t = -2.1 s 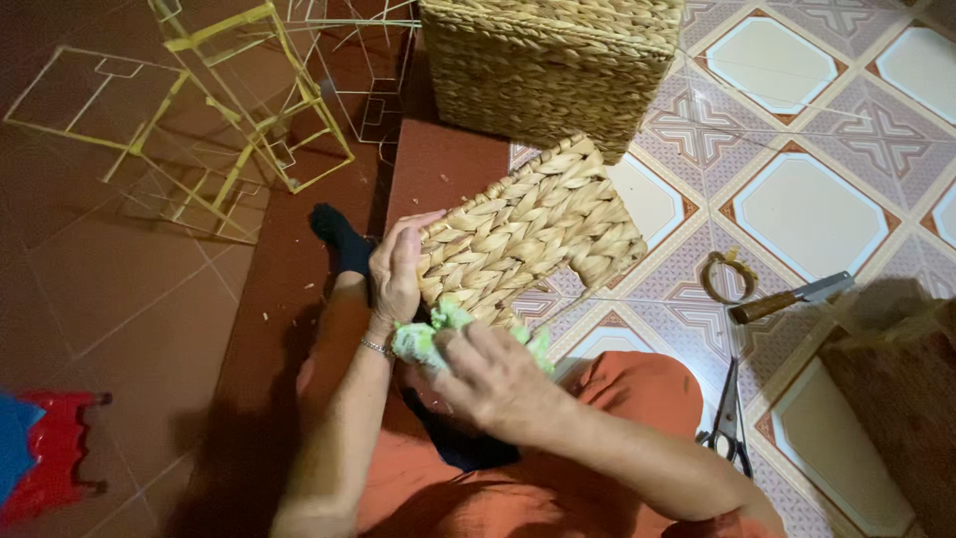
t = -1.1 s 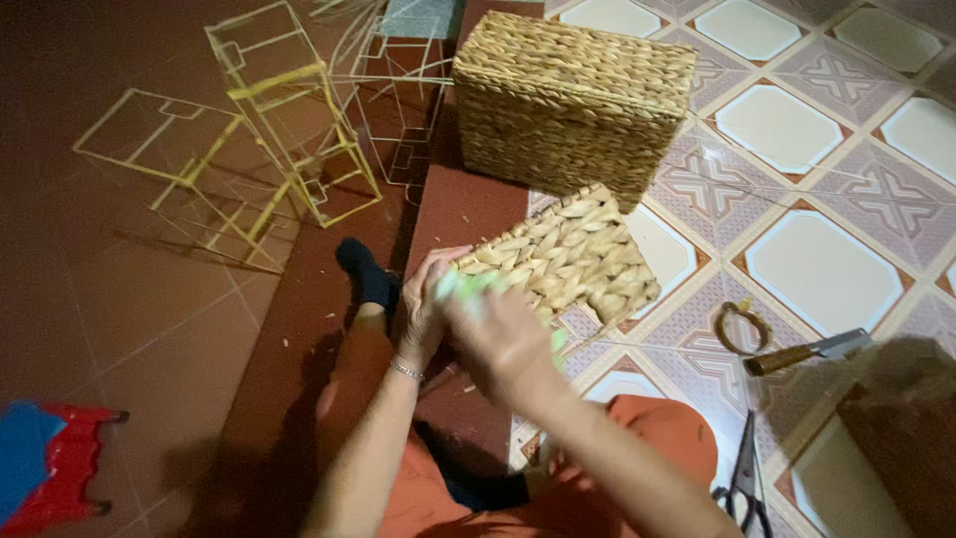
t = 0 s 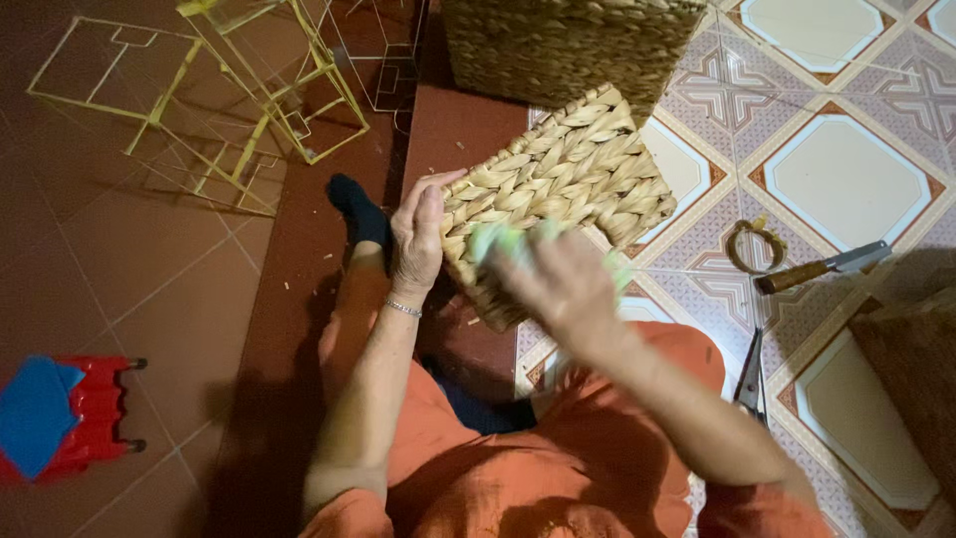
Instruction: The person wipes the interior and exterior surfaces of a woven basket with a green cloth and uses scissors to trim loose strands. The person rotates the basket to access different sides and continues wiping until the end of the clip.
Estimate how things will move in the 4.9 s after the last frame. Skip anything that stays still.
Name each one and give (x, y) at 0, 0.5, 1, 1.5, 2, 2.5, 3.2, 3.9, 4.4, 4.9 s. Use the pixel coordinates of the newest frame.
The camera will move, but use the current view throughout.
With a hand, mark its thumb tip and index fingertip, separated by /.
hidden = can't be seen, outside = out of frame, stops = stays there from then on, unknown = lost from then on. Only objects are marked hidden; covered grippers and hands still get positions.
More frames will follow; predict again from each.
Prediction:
woven basket with handle cutouts: (550, 194) (528, 202) (519, 186) (512, 169) (501, 153) (433, 167) (432, 185) (472, 234) (489, 234) (493, 232)
green cloth: (511, 247) (649, 190) (544, 262) (555, 213) (511, 246) (468, 294) (516, 304) (599, 275) (611, 266) (603, 281)
left hand: (432, 189)/(459, 175) (419, 184)/(447, 172) (424, 186)/(425, 164) (396, 146)/(409, 139) (397, 128)/(405, 145) (301, 131)/(316, 142) (277, 133)/(298, 118) (288, 207)/(274, 207) (337, 223)/(309, 173) (339, 188)/(322, 147)
right hand: (506, 251)/(499, 238) (654, 195)/(665, 177) (534, 280)/(542, 258) (556, 228)/(564, 211) (506, 258)/(526, 219) (456, 315)/(467, 287) (518, 280)/(517, 273) (593, 266)/(612, 240) (606, 258)/(625, 233) (595, 284)/(614, 263)

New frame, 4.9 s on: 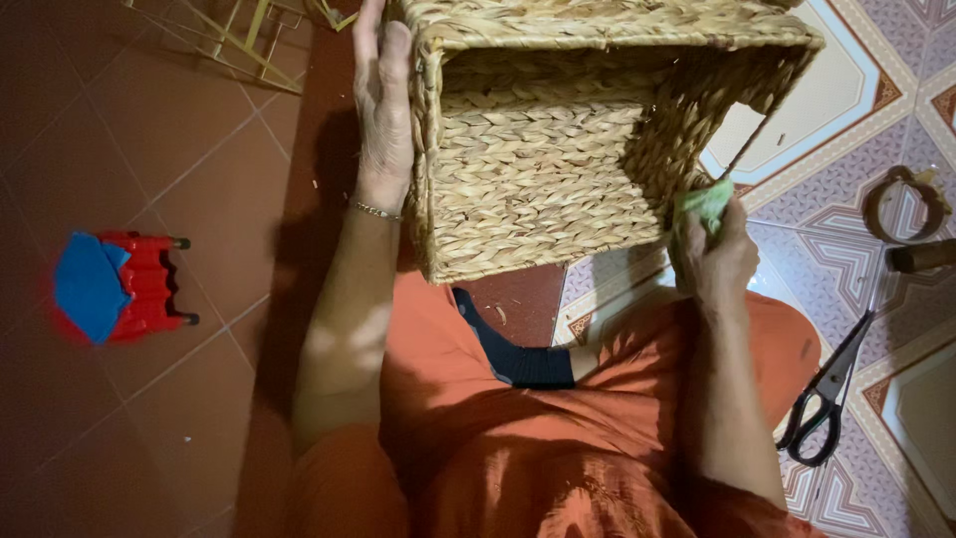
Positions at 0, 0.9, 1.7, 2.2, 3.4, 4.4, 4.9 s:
woven basket with handle cutouts: (583, 131) (553, 143) (563, 146) (569, 149) (589, 136) (593, 160) (586, 169)
green cloth: (702, 212) (725, 107) (726, 101) (737, 147) (771, 131) (733, 196) (639, 219)
left hand: (397, 45)/outside (403, 88)/(370, 22) (410, 83)/(391, 24) (401, 66)/(386, 26) (475, 52)/outside outside (518, 7)/outside
right hand: (692, 215)/(724, 191) (739, 120)/(768, 78) (715, 130)/(742, 79) (756, 130)/(781, 103) (771, 124)/(809, 102) (699, 232)/(735, 189) (622, 236)/(603, 219)

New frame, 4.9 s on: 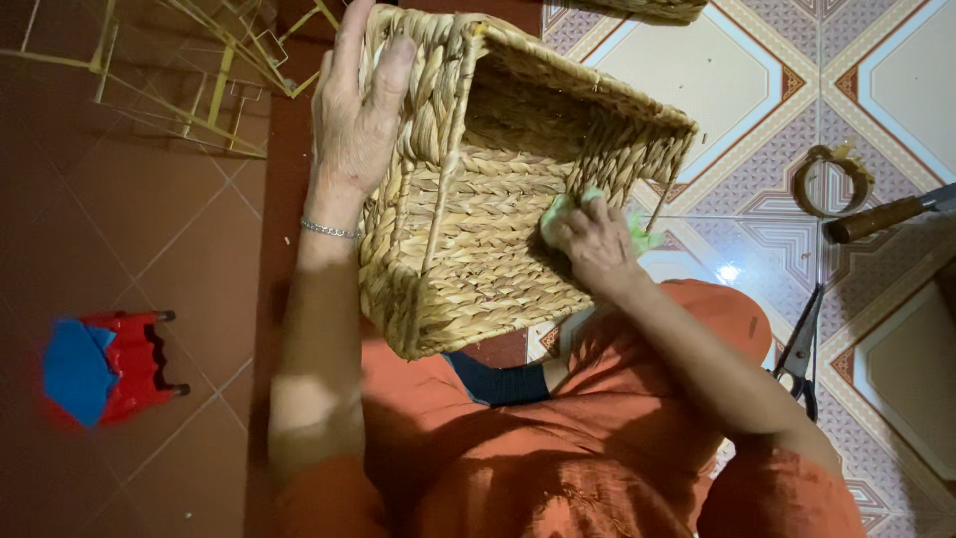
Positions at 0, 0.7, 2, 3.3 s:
woven basket with handle cutouts: (508, 187) (507, 185) (492, 191) (495, 204)
green cloth: (586, 221) (439, 260) (419, 260) (588, 245)
left hand: (403, 53)/outside (403, 90)/(380, 25) (415, 98)/(391, 44) (405, 91)/(386, 25)
right hand: (577, 238)/(557, 225) (453, 273)/(443, 252) (427, 281)/(425, 269) (765, 313)/(765, 309)

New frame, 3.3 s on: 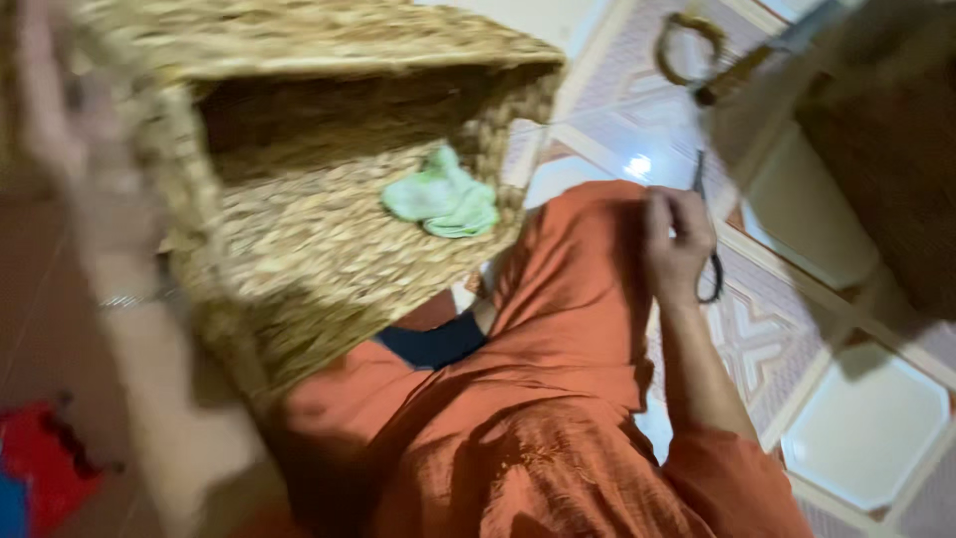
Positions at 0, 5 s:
black-handled scissors: (704, 232) (698, 206)
right hand: (646, 205)/(646, 200) (689, 234)/(712, 223)

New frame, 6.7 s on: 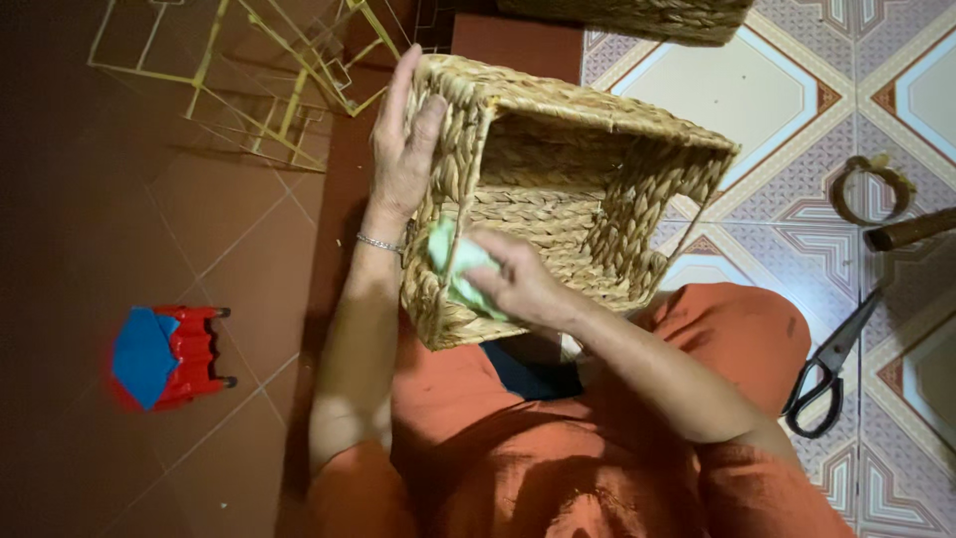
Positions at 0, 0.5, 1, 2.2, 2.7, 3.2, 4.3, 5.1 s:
woven basket with handle cutouts: (553, 202) (548, 212) (553, 204) (586, 188) (581, 194) (561, 194) (544, 183) (583, 185)
green cloth: (463, 263) (456, 292) (601, 228) (639, 192) (614, 269) (717, 216) (706, 224) (782, 193)
left hand: (435, 106)/(413, 48) (432, 115)/(402, 53) (461, 89)/(426, 36) (513, 56)/(491, 13) (514, 61)/(490, 16) (478, 54)/(457, 11) (390, 88)/(378, 47) (388, 136)/(402, 100)
right hand: (468, 278)/(450, 257) (445, 289)/(427, 255) (612, 232)/(600, 190) (640, 217)/(631, 197) (640, 293)/(634, 254) (701, 221)/(720, 208) (685, 244)/(696, 223) (752, 228)/(778, 197)

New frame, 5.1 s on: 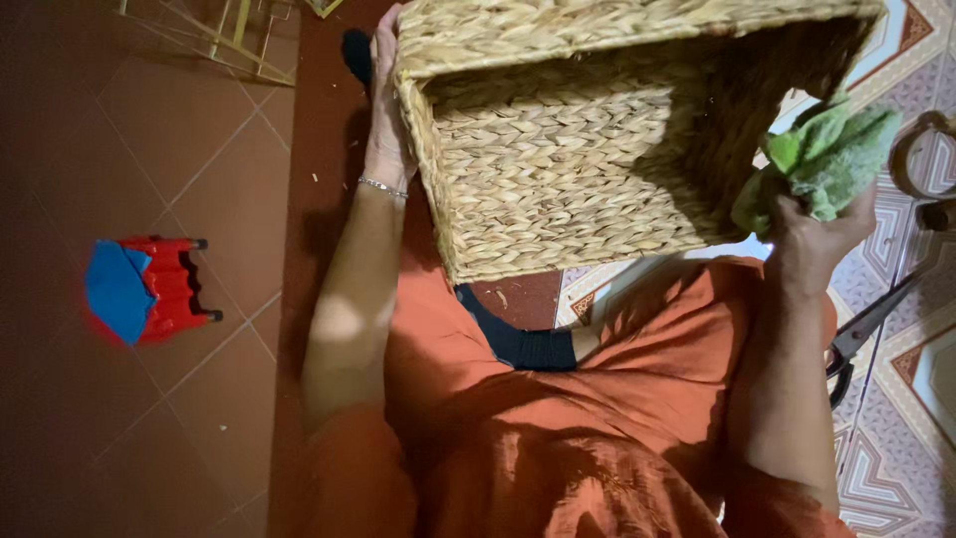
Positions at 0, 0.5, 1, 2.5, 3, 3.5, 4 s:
woven basket with handle cutouts: (605, 134) (598, 155) (622, 125) (633, 145) (618, 162) (639, 157) (637, 156)
green cloth: (819, 161) (863, 121) (900, 132) (510, 201) (748, 78) (556, 112) (486, 152)
left hand: (382, 52)/(399, 8) (425, 83)/(427, 54) (416, 127)/(421, 69) (536, 254)/(508, 212) (518, 242)/(485, 205) (522, 246)/(488, 210) (515, 235)/(498, 198)
right hand: (779, 198)/(816, 166) (827, 162)/(864, 131) (843, 165)/(878, 121) (515, 240)/(501, 210) (728, 102)/(746, 70) (561, 136)/(557, 134) (503, 170)/(504, 157)

